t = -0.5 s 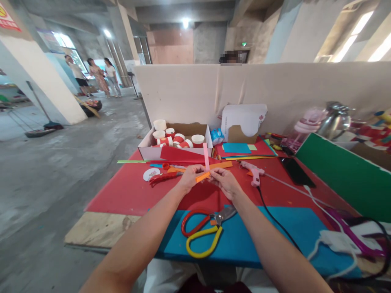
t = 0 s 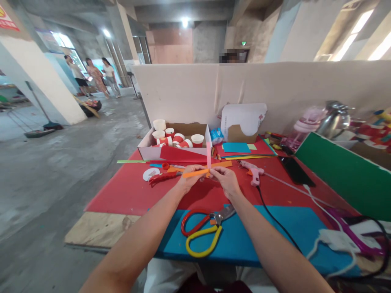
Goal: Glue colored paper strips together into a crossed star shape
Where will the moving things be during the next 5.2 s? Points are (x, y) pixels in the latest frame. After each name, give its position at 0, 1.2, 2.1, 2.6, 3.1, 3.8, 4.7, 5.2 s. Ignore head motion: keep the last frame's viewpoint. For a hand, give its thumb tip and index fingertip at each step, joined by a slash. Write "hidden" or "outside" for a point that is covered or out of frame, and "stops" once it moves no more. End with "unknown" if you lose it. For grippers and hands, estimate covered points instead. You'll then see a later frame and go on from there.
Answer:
left hand: (210, 173)/(209, 172) (210, 170)/(208, 171) (209, 171)/(206, 172) (209, 172)/(207, 173) (211, 172)/(210, 170) (204, 166)/(202, 168) (210, 171)/(209, 172) (211, 170)/(208, 173)

